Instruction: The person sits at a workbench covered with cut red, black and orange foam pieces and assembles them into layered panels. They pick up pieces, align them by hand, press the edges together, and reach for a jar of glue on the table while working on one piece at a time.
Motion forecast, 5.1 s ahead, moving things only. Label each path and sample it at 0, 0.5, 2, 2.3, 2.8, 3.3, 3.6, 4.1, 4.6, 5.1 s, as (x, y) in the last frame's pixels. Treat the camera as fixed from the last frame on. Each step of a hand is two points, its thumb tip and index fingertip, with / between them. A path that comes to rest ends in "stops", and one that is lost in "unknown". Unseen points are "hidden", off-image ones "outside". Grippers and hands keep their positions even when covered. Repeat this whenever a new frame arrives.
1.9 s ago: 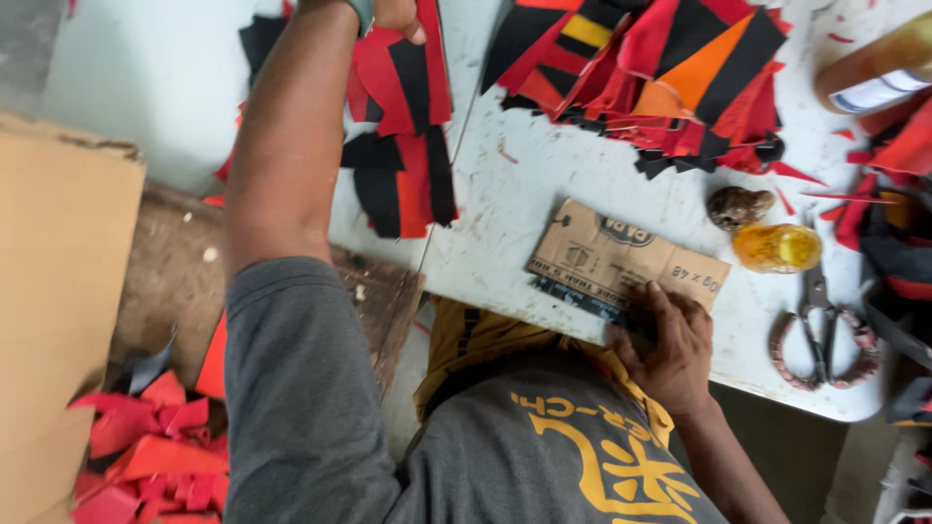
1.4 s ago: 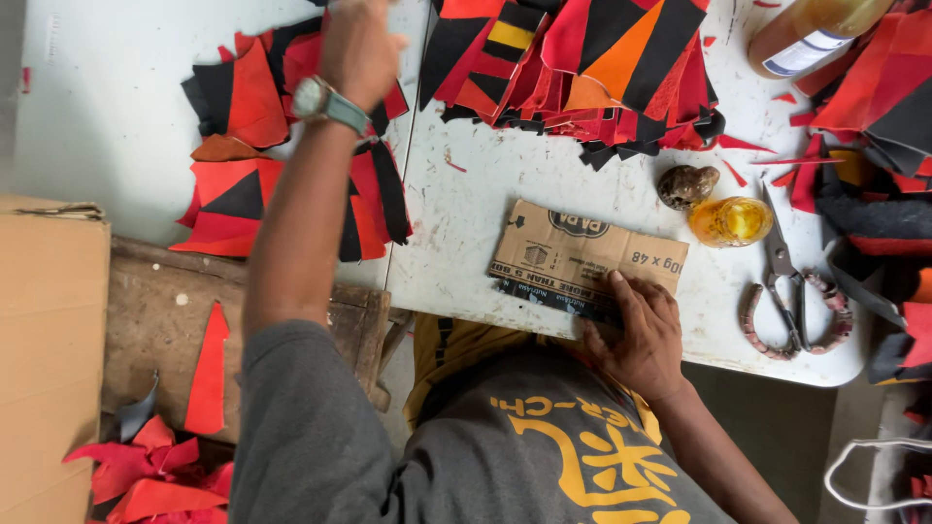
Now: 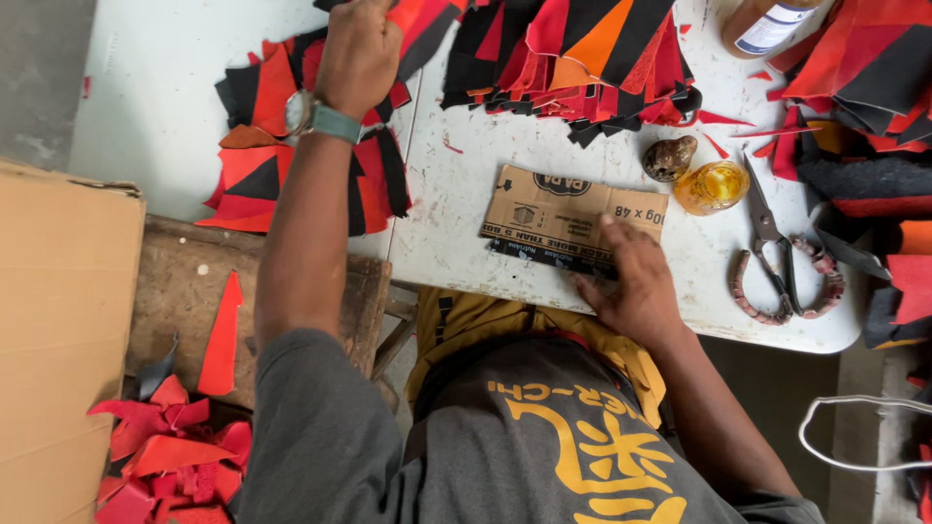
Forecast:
red panel stack with black corner and crimson stripe: (418, 22) (636, 203) (619, 185) (638, 207) (636, 219) (637, 228) (626, 239) (594, 349) (601, 347) (612, 335)
left hand: (397, 8)/outside (594, 213)/(611, 161) (581, 194)/(590, 173) (602, 204)/(609, 187) (617, 191)/(616, 179) (610, 190)/(592, 173) (621, 205)/(616, 199) (628, 305)/(632, 288) (629, 301)/(627, 282) (636, 290)/(630, 267)
right hand: (579, 279)/(607, 213) (659, 197)/(777, 107) (718, 237)/(738, 201) (737, 239)/(786, 192) (677, 244)/(740, 212) (681, 257)/(761, 223) (658, 290)/(739, 235) (733, 405)/(680, 301) (688, 408)/(680, 322) (699, 414)/(697, 323)

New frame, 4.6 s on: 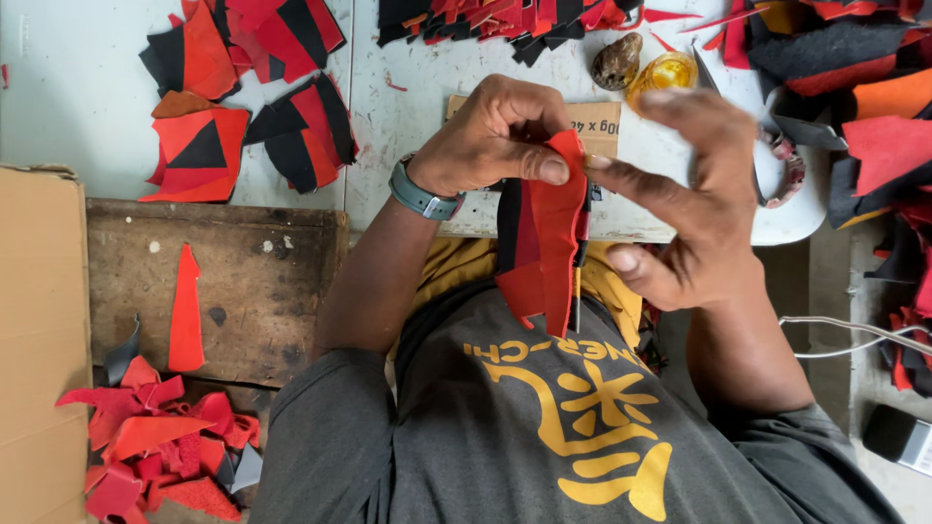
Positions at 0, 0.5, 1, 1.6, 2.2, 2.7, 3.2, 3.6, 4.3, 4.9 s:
red panel stack with black corner and crimson stripe: (543, 233) (555, 220) (565, 203) (573, 208) (580, 201) (582, 191) (592, 99) (559, 91) (505, 81) (530, 83)
left hand: (563, 176)/(562, 160) (570, 165)/(564, 145) (576, 169)/(547, 136) (569, 185)/(544, 148) (568, 174)/(539, 142) (566, 162)/(534, 134) (455, 135)/(510, 47) (549, 129)/(550, 111) (498, 117)/(499, 79) (524, 115)/(534, 79)
right hand: (620, 255)/(611, 179) (631, 259)/(624, 171) (609, 195)/(659, 110) (596, 248)/(604, 167) (591, 249)/(620, 176) (599, 231)/(640, 172) (650, 129)/(736, 33) (627, 123)/(710, 40) (664, 102)/(674, 82) (591, 112)/(591, 35)

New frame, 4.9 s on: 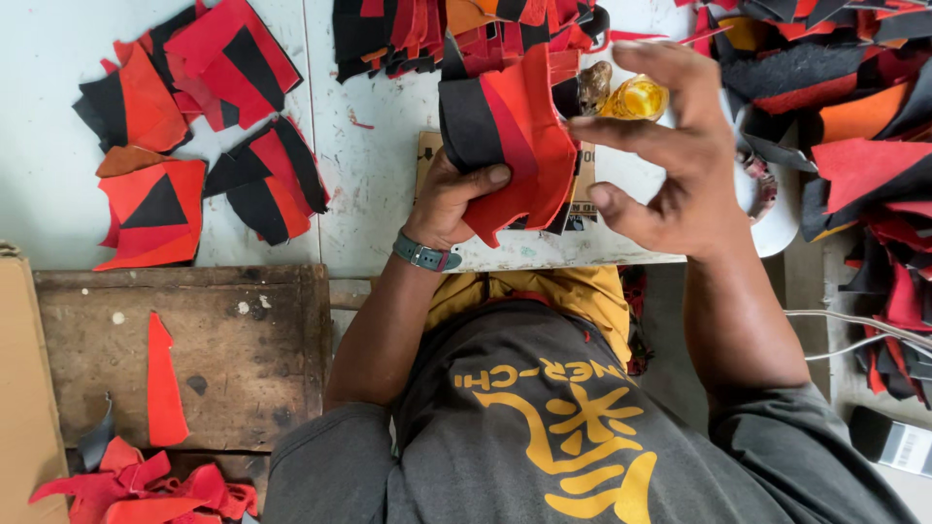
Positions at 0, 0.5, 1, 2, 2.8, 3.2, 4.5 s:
red panel stack with black corner and crimson stripe: (507, 138) (498, 148) (503, 167) (472, 153) (512, 130) (531, 152) (535, 200)
left hand: (503, 171)/(510, 133) (493, 183)/(501, 145) (495, 202)/(503, 161) (475, 193)/(476, 148) (508, 167)/(512, 126) (527, 187)/(537, 142) (525, 233)/(536, 184)
right hand: (578, 194)/(573, 118) (606, 268)/(591, 187) (598, 298)/(584, 217) (644, 143)/(660, 112) (657, 169)/(671, 140) (655, 255)/(637, 189) (617, 326)/(610, 234)

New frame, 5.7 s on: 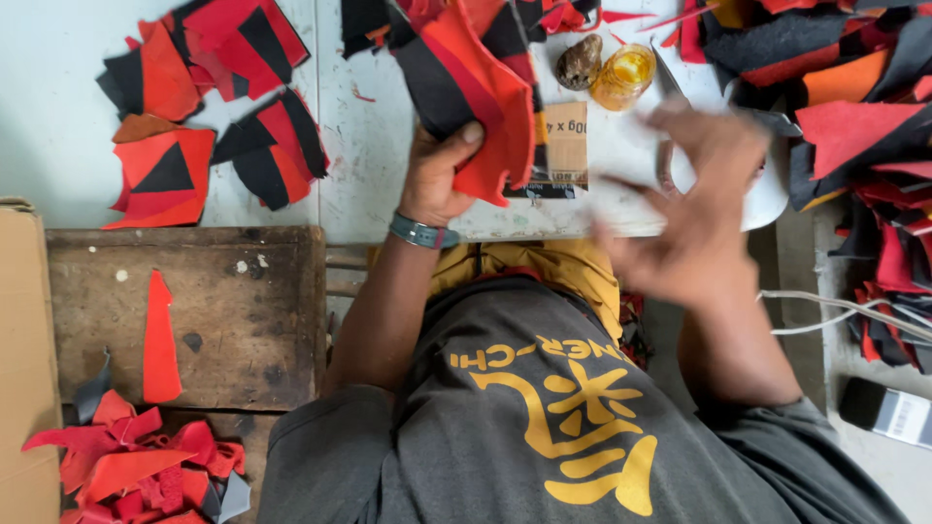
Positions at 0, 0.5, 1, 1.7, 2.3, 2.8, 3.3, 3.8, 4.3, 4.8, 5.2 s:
red panel stack with black corner and crimson stripe: (473, 90) (467, 101) (464, 100) (484, 89) (489, 106) (489, 105) (480, 102) (501, 131) (513, 167) (517, 183) (512, 186)
left hand: (475, 130)/(475, 91) (473, 138)/(470, 94) (470, 136)/(464, 89) (486, 127)/(484, 87) (490, 144)/(498, 106) (491, 145)/(498, 103) (481, 141)/(482, 102) (492, 174)/(505, 138) (495, 203)/(513, 158) (500, 220)/(522, 160) (494, 221)/(511, 162)
right hand: (604, 210)/(608, 160) (642, 98)/(644, 84) (617, 113)/(625, 71) (591, 241)/(566, 180) (572, 200)/(557, 121) (583, 225)/(560, 161) (588, 299)/(567, 226) (585, 227)/(571, 148) (599, 211)/(585, 130) (592, 206)/(573, 126) (572, 223)/(545, 149)

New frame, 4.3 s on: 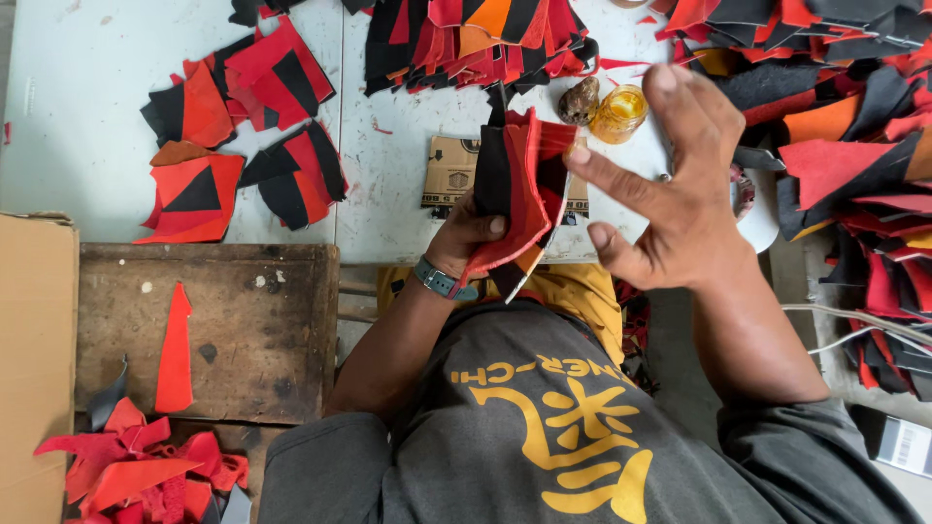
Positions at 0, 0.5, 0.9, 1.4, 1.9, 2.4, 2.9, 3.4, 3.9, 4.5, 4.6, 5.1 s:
red panel stack with black corner and crimson stripe: (518, 189) (524, 200) (521, 203) (506, 176) (491, 144) (499, 164) (480, 181) (387, 163) (390, 156) (385, 165) stops
red, black and orange panel stack: (492, 17) (492, 17) (492, 17) (492, 17) (492, 17) (492, 17) (492, 17) (492, 17) (492, 17) outside outside outside
left hand: (502, 221)/(519, 182) (506, 235)/(527, 182) (501, 236)/(517, 184) (497, 204)/(509, 164) (493, 179)/(501, 149) (492, 198)/(501, 165) (468, 213)/(471, 175) (387, 174)/(370, 150) (406, 161)/(355, 115) (517, 25)/(516, 7) (518, 13)/(517, 6) (549, 30)/(546, 1)
right hand: (595, 222)/(582, 151) (588, 216)/(571, 147) (571, 231)/(547, 166) (578, 270)/(559, 211) (567, 284)/(548, 215) (562, 245)/(552, 185) (582, 171)/(590, 97) (559, 237)/(570, 157) (567, 228)/(578, 150) (568, 225)/(581, 155) stops

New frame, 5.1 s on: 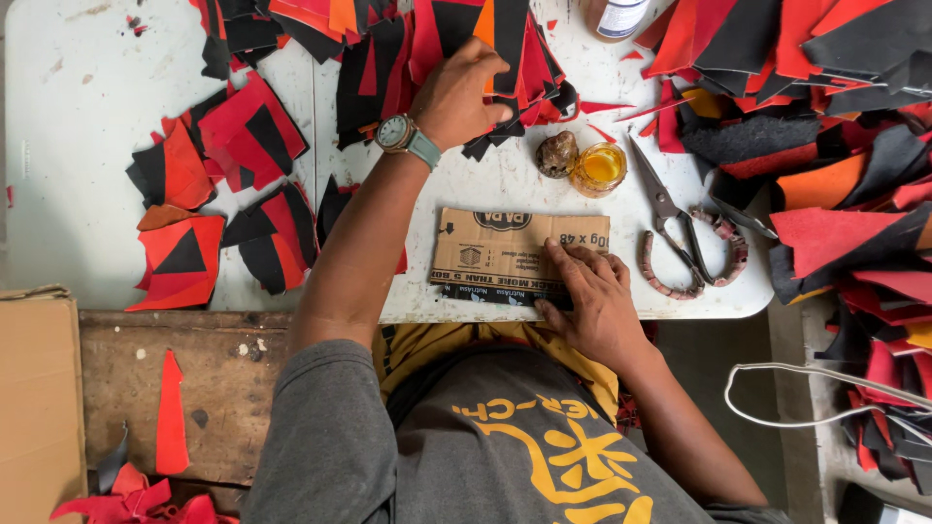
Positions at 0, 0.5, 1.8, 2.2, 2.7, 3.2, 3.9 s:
red, black and orange panel stack: (473, 32) hidden (550, 226) (546, 234) (547, 230) (552, 238) (497, 223)
right hand: (541, 306)/(555, 240) (530, 307)/(557, 238) (543, 285)/(651, 201) (553, 286)/(641, 199) (587, 253)/(684, 204) (601, 252)/(663, 225) (633, 242)/(655, 195)

